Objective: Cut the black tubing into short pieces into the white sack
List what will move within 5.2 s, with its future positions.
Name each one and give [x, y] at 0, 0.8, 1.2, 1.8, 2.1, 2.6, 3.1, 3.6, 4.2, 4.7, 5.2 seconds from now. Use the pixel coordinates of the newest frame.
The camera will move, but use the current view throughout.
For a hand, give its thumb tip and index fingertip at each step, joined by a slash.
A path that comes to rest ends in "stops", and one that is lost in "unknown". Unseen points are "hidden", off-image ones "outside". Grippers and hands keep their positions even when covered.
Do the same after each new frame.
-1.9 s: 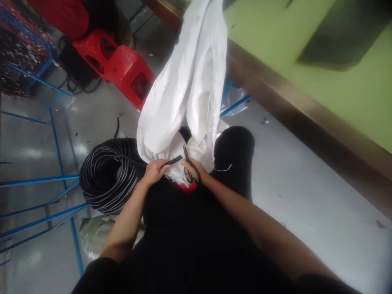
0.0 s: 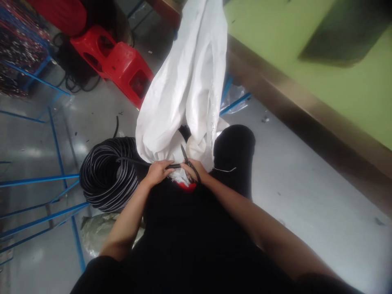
long black tubing: [169, 167] [169, 160] [167, 160] [171, 169] [166, 167] [170, 160] [168, 159] [172, 172] [166, 154] [169, 159] [170, 169]
left hand: [174, 169]/[175, 163] [174, 160]/[174, 159] [171, 160]/[172, 158] [178, 170]/[178, 165] [169, 168]/[170, 165] [173, 160]/[174, 159] [172, 159]/[173, 157] [177, 172]/[178, 169] [166, 157]/[168, 155] [172, 160]/[173, 160] [176, 168]/[177, 167]

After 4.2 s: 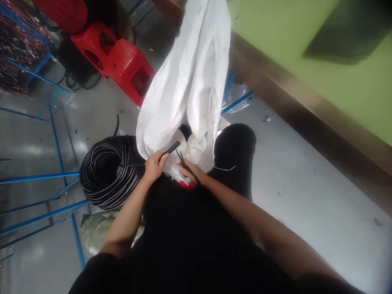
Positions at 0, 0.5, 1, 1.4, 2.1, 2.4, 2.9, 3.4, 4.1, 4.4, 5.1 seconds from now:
long black tubing: [167, 153] [170, 158] [171, 167] [165, 168] [171, 158] [170, 157] [171, 163] [165, 162] [169, 156] [170, 157] [172, 166]
left hand: [167, 155]/[168, 153] [173, 159]/[173, 158] [176, 167]/[177, 165] [166, 169]/[168, 167] [173, 158]/[174, 158] [174, 157]/[175, 158] [177, 163]/[177, 163] [163, 165]/[165, 164] [171, 158]/[172, 158] [175, 158]/[175, 159] [178, 166]/[180, 164]
right hand: [178, 168]/[177, 165] [178, 167]/[182, 172] [178, 164]/[182, 169] [177, 164]/[180, 168] [178, 168]/[178, 165] [179, 166]/[182, 172] [179, 163]/[184, 171] [180, 159]/[181, 165] [178, 170]/[177, 166] [180, 166]/[182, 169] [180, 162]/[185, 171]

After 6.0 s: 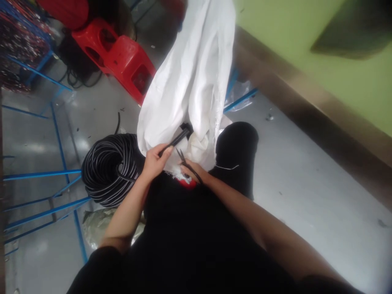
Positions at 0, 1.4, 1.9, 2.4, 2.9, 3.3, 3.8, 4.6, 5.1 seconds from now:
long black tubing: [168, 146] [173, 165] [166, 158] [170, 162] [170, 161] [173, 167] [164, 160] [165, 153] [168, 153]
left hand: [171, 151]/[172, 149] [178, 165]/[180, 156] [168, 158]/[172, 160] [174, 161]/[175, 166] [174, 161]/[175, 166] [176, 168]/[180, 160] [166, 161]/[169, 161] [170, 152]/[171, 159] [172, 153]/[171, 161]
right hand: [180, 167]/[178, 165] [178, 160]/[184, 170] [178, 168]/[181, 167] [176, 169]/[181, 173] [177, 169]/[184, 176] [175, 164]/[181, 171] [177, 166]/[178, 166] [176, 160]/[178, 161] [179, 158]/[184, 166]

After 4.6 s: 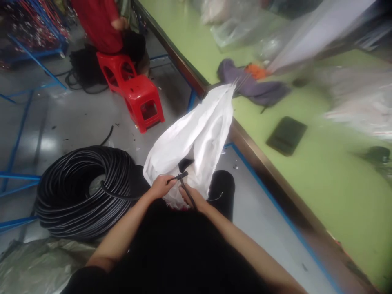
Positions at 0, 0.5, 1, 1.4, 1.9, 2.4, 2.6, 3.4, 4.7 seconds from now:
black-handled scissors: [184, 188] [187, 189] [187, 184] [185, 189] [181, 190] [183, 188] [184, 186] [191, 179] [185, 190]
long black tubing: [171, 180] [172, 180] [172, 187] [169, 174] [171, 178] [169, 178] [170, 180] [162, 176] [172, 180]
left hand: [176, 180]/[175, 186] [176, 181]/[172, 188] [175, 189]/[178, 189] [172, 175]/[172, 178] [175, 177]/[176, 182] [175, 178]/[173, 184] [176, 182]/[177, 178] [156, 187]/[160, 180] [177, 180]/[177, 185]
right hand: [179, 188]/[179, 189] [181, 186]/[182, 195] [180, 181]/[182, 190] [180, 187]/[178, 187] [176, 188]/[175, 190] [176, 187]/[180, 194] [178, 182]/[179, 191] [193, 168]/[183, 174] [179, 190]/[178, 187]

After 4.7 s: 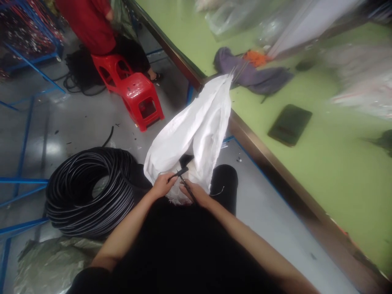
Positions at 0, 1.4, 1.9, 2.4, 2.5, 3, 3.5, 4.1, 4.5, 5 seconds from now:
black-handled scissors: [186, 186] [193, 178] [185, 188] [187, 188] [188, 187] [189, 185] [193, 180] [187, 189] stops
left hand: [177, 177]/[177, 182] [180, 185]/[181, 182] [176, 176]/[175, 184] [179, 180]/[179, 182] [178, 181]/[180, 179] [176, 181]/[178, 181] [177, 185]/[179, 182] [177, 180]/[178, 182] stops
right hand: [180, 187]/[179, 184] [186, 175]/[190, 185] [180, 190]/[181, 187] [181, 187]/[182, 191] [182, 186]/[183, 191] [183, 184]/[187, 192] [187, 176]/[190, 185] [180, 189]/[179, 186] [180, 187]/[182, 192] [181, 187]/[185, 194]

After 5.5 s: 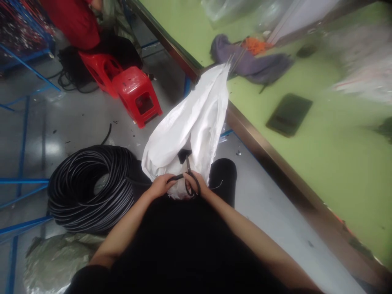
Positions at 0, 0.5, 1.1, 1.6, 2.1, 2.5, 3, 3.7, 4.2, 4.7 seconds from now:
black-handled scissors: [190, 175] [183, 181] [185, 182] [186, 179] [188, 178] [184, 182] [185, 182] [188, 179] [186, 181] hidden
long black tubing: [171, 179] [171, 171] [171, 173] [174, 180] [170, 169] [171, 173] [172, 174] [174, 182] [170, 170] [172, 175]
left hand: [177, 181]/[179, 178] [173, 172]/[175, 174] [175, 173]/[175, 177] [179, 182]/[181, 179] [171, 171]/[174, 171] [175, 174]/[176, 179] [177, 173]/[173, 181] [179, 185]/[181, 182] [172, 171]/[173, 175] [176, 175]/[175, 181]
right hand: [182, 173]/[186, 180] [179, 183]/[178, 180] [180, 182]/[183, 188] [180, 174]/[185, 184] [182, 178]/[182, 180] [179, 183]/[178, 180] [181, 183]/[184, 188] [181, 177]/[187, 187] [180, 181]/[181, 183] unknown

